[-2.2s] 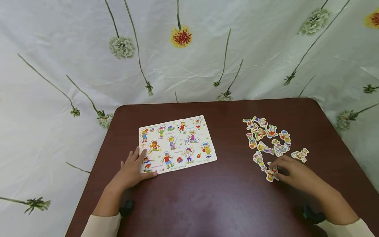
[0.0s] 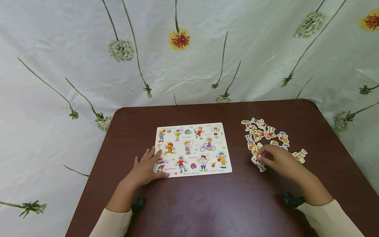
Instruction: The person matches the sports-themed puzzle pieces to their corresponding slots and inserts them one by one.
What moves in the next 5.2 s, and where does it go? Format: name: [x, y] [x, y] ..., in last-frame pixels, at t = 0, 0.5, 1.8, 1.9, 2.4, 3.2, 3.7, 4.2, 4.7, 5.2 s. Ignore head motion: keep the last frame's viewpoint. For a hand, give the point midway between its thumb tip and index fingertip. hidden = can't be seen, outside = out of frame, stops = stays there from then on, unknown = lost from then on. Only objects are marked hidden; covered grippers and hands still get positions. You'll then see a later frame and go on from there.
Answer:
wooden sports puzzle board: [192, 149] [200, 150] [214, 149] stops
soccer player puzzle piece: [258, 153] [247, 148] [223, 132] stops
left hand: [158, 161] [165, 160] [178, 159] [176, 159] unknown
right hand: [250, 157] [240, 149] [217, 131] [216, 130] [213, 131] [213, 131] [218, 125] [231, 124] [245, 134] [251, 149]

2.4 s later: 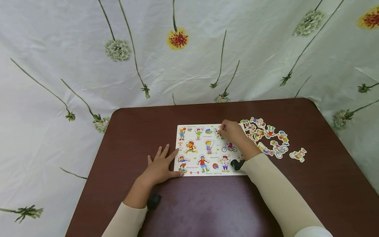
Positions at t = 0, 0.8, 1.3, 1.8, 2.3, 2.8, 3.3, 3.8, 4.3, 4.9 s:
right hand: [213, 131] [212, 131] [217, 125] [230, 124] [245, 134] [251, 149] [249, 159] [249, 162] [250, 161] [245, 157]

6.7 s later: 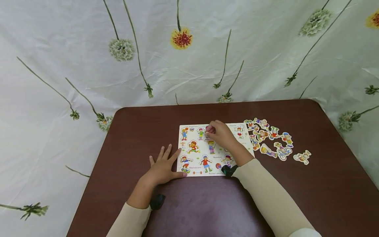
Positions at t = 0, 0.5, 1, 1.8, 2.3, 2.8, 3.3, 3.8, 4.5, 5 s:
right hand: [199, 133] [193, 132] [192, 133] [192, 131] [195, 127] [204, 126] [219, 124] [237, 128] [257, 141] [258, 151]

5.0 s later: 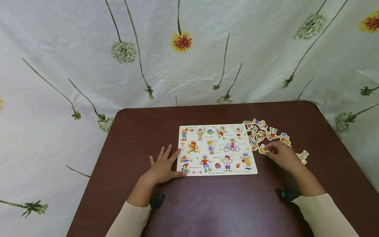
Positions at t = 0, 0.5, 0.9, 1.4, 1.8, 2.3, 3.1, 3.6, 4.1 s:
blond golfer puzzle piece: [266, 151] [266, 151] [266, 150] [266, 146] [261, 145] [246, 146] [222, 147] [214, 147] [211, 146]
right hand: [257, 151] [258, 152] [259, 151] [259, 146] [254, 145] [238, 146] [213, 148] [205, 148] [202, 148]

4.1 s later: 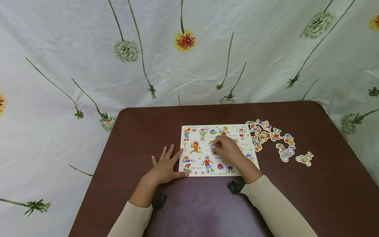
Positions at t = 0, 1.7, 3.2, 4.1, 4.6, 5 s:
right hand: [205, 148] [209, 139] [247, 136] [248, 142] [248, 142] [250, 139]

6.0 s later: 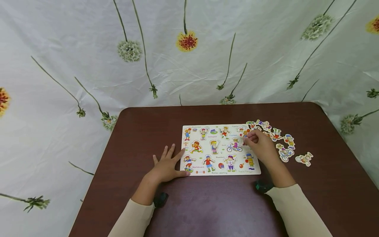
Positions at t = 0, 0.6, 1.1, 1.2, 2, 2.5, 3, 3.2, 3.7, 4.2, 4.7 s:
basketball player puzzle piece: [246, 137] [226, 138] [208, 135] [205, 135] [189, 133] stops
right hand: [238, 137] [216, 138] [199, 137] [196, 136] [181, 134] [180, 134] [181, 135] [181, 135] [180, 133] [182, 129] [191, 128]

